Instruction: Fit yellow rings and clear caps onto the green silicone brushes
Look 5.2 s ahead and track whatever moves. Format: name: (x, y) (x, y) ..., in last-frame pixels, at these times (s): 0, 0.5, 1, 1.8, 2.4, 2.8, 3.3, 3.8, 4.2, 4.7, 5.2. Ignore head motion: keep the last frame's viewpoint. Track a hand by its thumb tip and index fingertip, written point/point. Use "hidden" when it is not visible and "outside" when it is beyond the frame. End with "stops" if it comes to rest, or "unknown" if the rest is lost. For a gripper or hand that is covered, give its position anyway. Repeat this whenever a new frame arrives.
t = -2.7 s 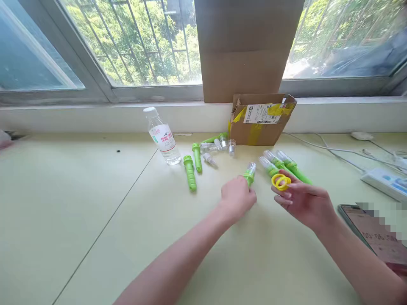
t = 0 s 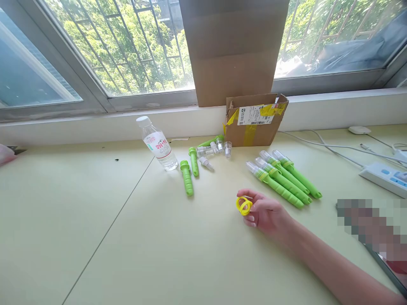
bunch of yellow rings: (244, 205) (243, 204) (240, 211) (239, 204) (239, 207) (245, 210) (241, 211) (242, 208) (239, 204) (237, 204) (234, 203)
right hand: (252, 211)/(241, 196) (251, 212)/(241, 196) (243, 218)/(236, 204) (239, 208)/(237, 196) (242, 207)/(239, 198) (243, 210)/(238, 199) (240, 210)/(241, 204) (242, 204)/(237, 202) (243, 199)/(235, 198) (240, 199)/(231, 205) (236, 201)/(226, 201)

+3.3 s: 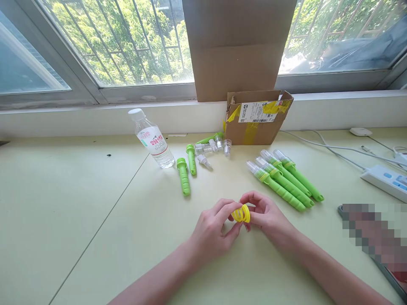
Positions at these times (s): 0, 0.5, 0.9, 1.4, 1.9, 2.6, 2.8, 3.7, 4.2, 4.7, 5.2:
bunch of yellow rings: (242, 214) (243, 212) (240, 207) (238, 207) (235, 207) (241, 184) (243, 186) (239, 191) (238, 190) (238, 190) (237, 185)
green silicone brush: (184, 177) (184, 177) (184, 177) (184, 177) (184, 177) (183, 175) (182, 176) (207, 184) (213, 187) stops
left hand: (238, 224)/(244, 210) (237, 223)/(242, 209) (235, 217)/(239, 203) (235, 215)/(240, 202) (235, 212)/(236, 200) (189, 176)/(181, 174) (186, 178)/(176, 172) (207, 194)/(206, 184) (211, 196)/(210, 188) stops
right hand: (241, 214)/(241, 206) (242, 207)/(237, 205) (243, 202)/(235, 200) (241, 202)/(231, 208) (236, 205)/(226, 204) (245, 186)/(238, 182) (247, 189)/(241, 185) (242, 196)/(237, 190) (242, 195)/(236, 192) (245, 194)/(238, 189) (253, 187)/(248, 176)

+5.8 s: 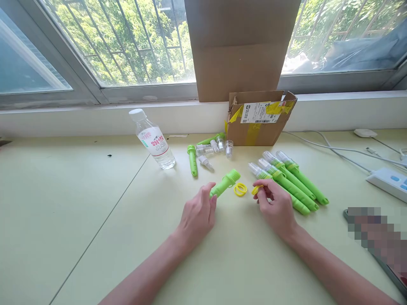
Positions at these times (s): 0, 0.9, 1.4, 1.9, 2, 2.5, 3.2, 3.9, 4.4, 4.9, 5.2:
single yellow ring: (256, 191) (253, 193) (253, 194) (252, 197) (251, 196) stops
green silicone brush: (223, 185) (227, 197) (231, 202) stops
left hand: (214, 198)/(215, 187) (222, 203)/(215, 191) (226, 209)/(220, 195) (225, 208)/(219, 194) (225, 208)/(219, 194) (224, 207)/(217, 194) (223, 206)/(217, 193) (223, 205)/(218, 194) (223, 203)/(217, 193) (224, 204)/(218, 194) (224, 201)/(218, 194)
right hand: (260, 188)/(254, 187) (257, 189)/(250, 185) (252, 194)/(248, 186) (253, 193)/(247, 189) (254, 193)/(247, 189) (250, 194)/(243, 186) (251, 194)/(243, 185) (252, 193)/(244, 187) (247, 199)/(250, 191) (247, 200)/(253, 202) (247, 202)/(253, 198)

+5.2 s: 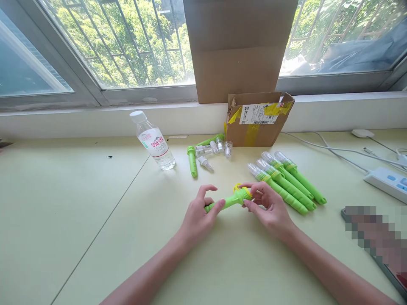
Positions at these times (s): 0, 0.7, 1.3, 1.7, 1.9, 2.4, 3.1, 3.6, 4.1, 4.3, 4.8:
left hand: (223, 201)/(218, 194) (224, 198)/(221, 196) (224, 196)/(220, 199) (226, 198)/(223, 207) (231, 207)/(224, 206) (231, 208)/(226, 210) (231, 209)/(222, 207) (229, 207)/(222, 211) (227, 202)/(219, 215) (227, 201)/(219, 214) (229, 204)/(222, 215)

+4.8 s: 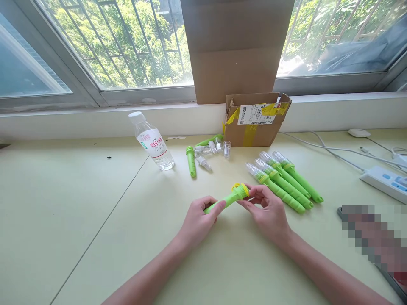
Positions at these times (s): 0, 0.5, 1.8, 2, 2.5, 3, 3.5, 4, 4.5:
left hand: (227, 204)/(220, 214) (227, 206)/(221, 213) (223, 200)/(221, 218) (223, 200)/(222, 218) (225, 207)/(220, 205) (225, 202)/(221, 208) (230, 209)/(220, 207) (227, 205)/(223, 209) (225, 202)/(225, 207)

